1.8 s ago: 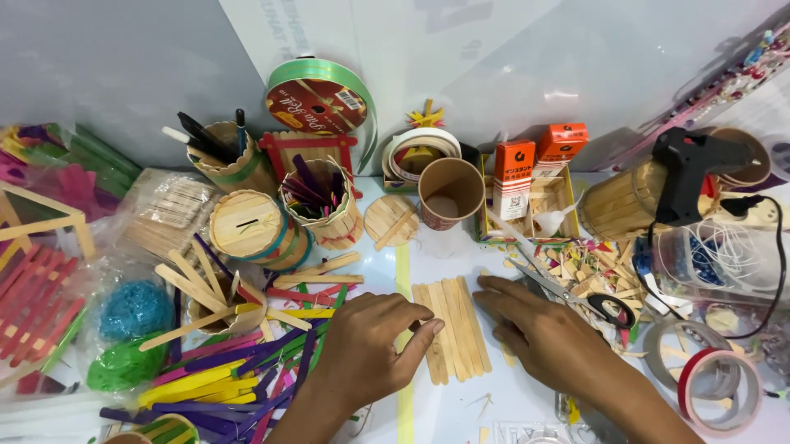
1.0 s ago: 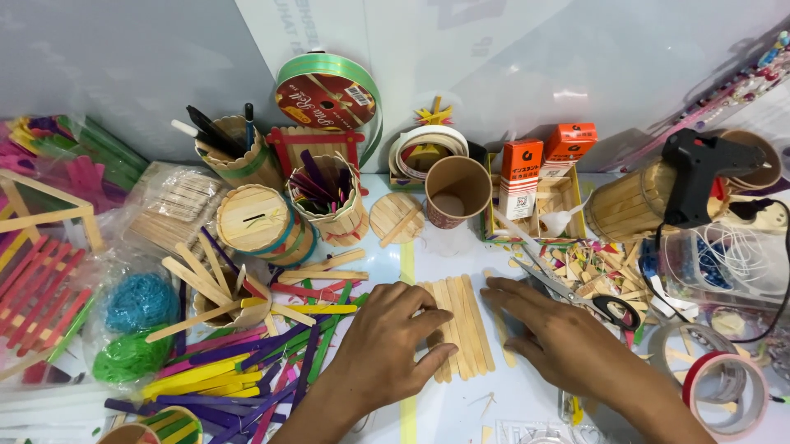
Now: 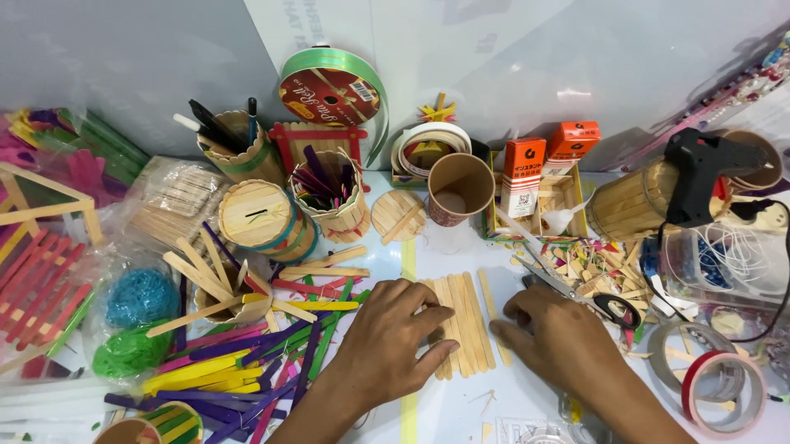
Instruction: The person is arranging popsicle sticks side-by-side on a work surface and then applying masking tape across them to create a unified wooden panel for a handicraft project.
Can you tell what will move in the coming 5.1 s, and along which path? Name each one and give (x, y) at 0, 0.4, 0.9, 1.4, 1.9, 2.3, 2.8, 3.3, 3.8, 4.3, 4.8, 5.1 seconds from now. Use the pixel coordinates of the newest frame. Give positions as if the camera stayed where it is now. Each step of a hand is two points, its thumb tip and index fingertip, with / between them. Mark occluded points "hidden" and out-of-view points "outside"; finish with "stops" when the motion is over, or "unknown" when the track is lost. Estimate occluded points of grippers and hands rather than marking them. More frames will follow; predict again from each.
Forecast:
single plain popsicle stick: (494, 318) (504, 304) (503, 304) (503, 304) (505, 305) (503, 306) (498, 317) (493, 314) stops
left hand: (455, 345)/(452, 316) (456, 346)/(450, 318) (454, 347)/(450, 319) (453, 344)/(449, 319) (464, 365)/(473, 340) (469, 366)/(477, 344) (463, 358)/(470, 337) (462, 360)/(468, 335) (462, 362)/(470, 333) (459, 349)/(462, 325) (461, 351)/(464, 326) (461, 354)/(468, 330)
right hand: (497, 326)/(514, 324) (509, 325)/(520, 326) (510, 325)/(519, 318) (513, 327)/(518, 318) (511, 324)/(515, 306) (507, 325)/(507, 307) (514, 325)/(500, 299) (510, 320)/(509, 307) (530, 312)/(530, 316) (504, 335)/(497, 302) (499, 329)/(494, 301) (489, 316)/(473, 290)

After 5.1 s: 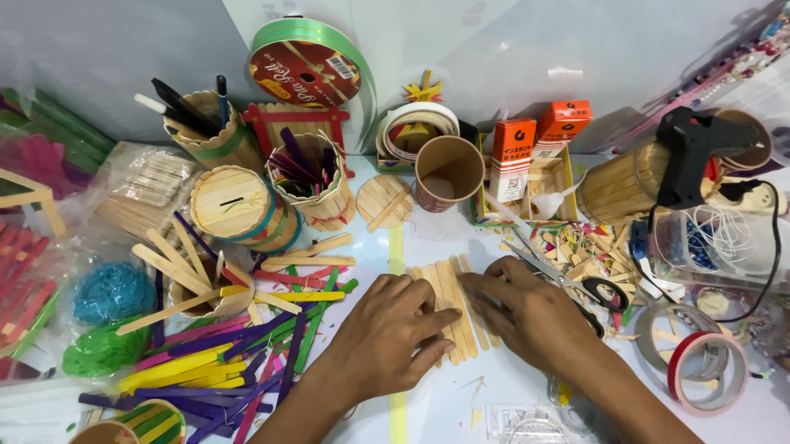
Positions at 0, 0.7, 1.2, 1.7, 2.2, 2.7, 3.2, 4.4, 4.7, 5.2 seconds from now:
left hand: (450, 343)/(457, 318) (454, 351)/(459, 325) (455, 354)/(462, 325) (458, 357)/(463, 329) (459, 359)/(465, 328) (457, 351)/(463, 322) (428, 323)/(433, 299) (420, 288)/(422, 273) (406, 283)/(410, 264) (410, 287)/(417, 268)
right hand: (479, 303)/(462, 277) (480, 308)/(461, 282) (482, 309)/(466, 275) (478, 313)/(467, 282) (478, 313)/(470, 274) (478, 312)/(471, 282) (477, 313)/(468, 282) (474, 273)/(474, 262) (458, 121)/(455, 107) (451, 121)/(458, 110)

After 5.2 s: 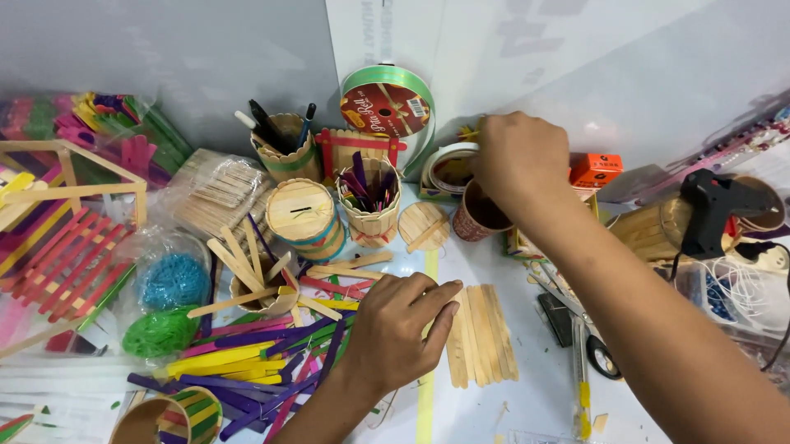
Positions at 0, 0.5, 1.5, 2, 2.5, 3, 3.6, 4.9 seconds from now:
cream masking tape roll: (456, 169) (454, 168) (474, 115) (450, 243) (400, 272) (401, 271) (440, 266) (496, 287)
thin white tape roll: (459, 171) (457, 171) (475, 120) (458, 243) (465, 140) (452, 167) (439, 170) (439, 170)
left hand: (452, 302)/(459, 285) (453, 303)/(460, 286) (450, 300)/(453, 277) (436, 291)/(434, 295) (371, 295)/(385, 309) (373, 293)/(380, 312) (405, 297)/(419, 303) (433, 285)/(448, 273)
right hand: (491, 161)/(498, 152) (486, 156)/(479, 153) (524, 100)/(536, 111) (476, 218)/(484, 219) (483, 134)/(500, 134) (474, 160)/(490, 145) (479, 173)/(479, 186) (494, 311)/(484, 278)

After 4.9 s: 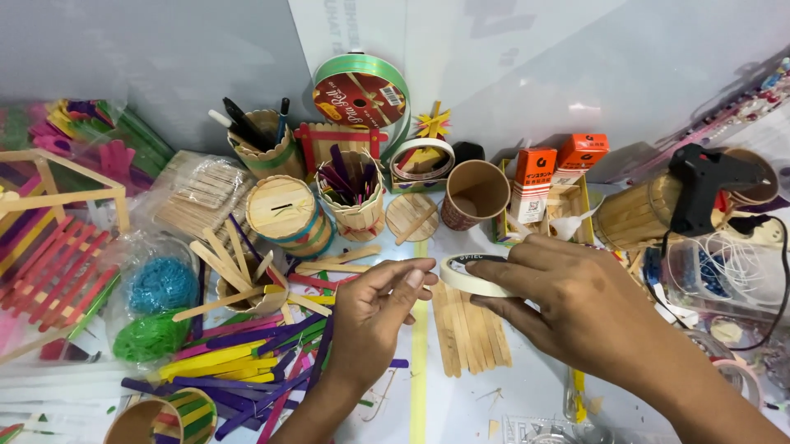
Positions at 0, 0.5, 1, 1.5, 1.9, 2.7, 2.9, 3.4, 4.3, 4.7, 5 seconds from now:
cream masking tape roll: (481, 275) (483, 277) (484, 290) (479, 291) (508, 310) (526, 300) (523, 290) hidden hidden hidden hidden
left hand: (418, 276)/(434, 264) (440, 304)/(443, 259) (444, 299)/(451, 280) (435, 293)/(435, 291) (445, 320)/(447, 328) (451, 305)/(440, 320) (444, 303)/(429, 324) (434, 297)/(433, 309) (426, 294)/(425, 307) stops
right hand: (478, 299)/(468, 266) (500, 299)/(486, 277) (495, 305)/(484, 297) (480, 312)/(462, 275) (510, 315)/(480, 310) (522, 311)/(546, 316) (519, 304)/(514, 306) (523, 293)/(526, 305) (526, 289)/(525, 301) (518, 297)/(519, 301) (517, 300)/(519, 304)

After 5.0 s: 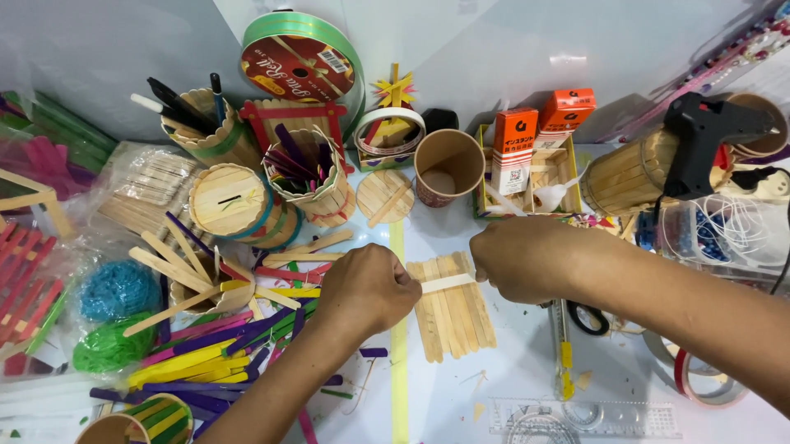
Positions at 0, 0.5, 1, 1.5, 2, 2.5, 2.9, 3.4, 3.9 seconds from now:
left hand: (401, 283)/(398, 294) (401, 282)/(397, 293) (401, 281)/(397, 292) (401, 279)/(395, 289) (402, 279)/(394, 287) (403, 279)/(394, 290) (410, 281)/(395, 290) (484, 338)/(458, 280) (449, 341)/(421, 290)
right hand: (499, 278)/(501, 281) (499, 279)/(501, 282) (496, 273)/(496, 277) (494, 270)/(490, 273) (494, 272)/(489, 275) (491, 277)/(490, 276) (507, 275)/(501, 282) (520, 273)/(509, 283) (517, 276)/(507, 285)

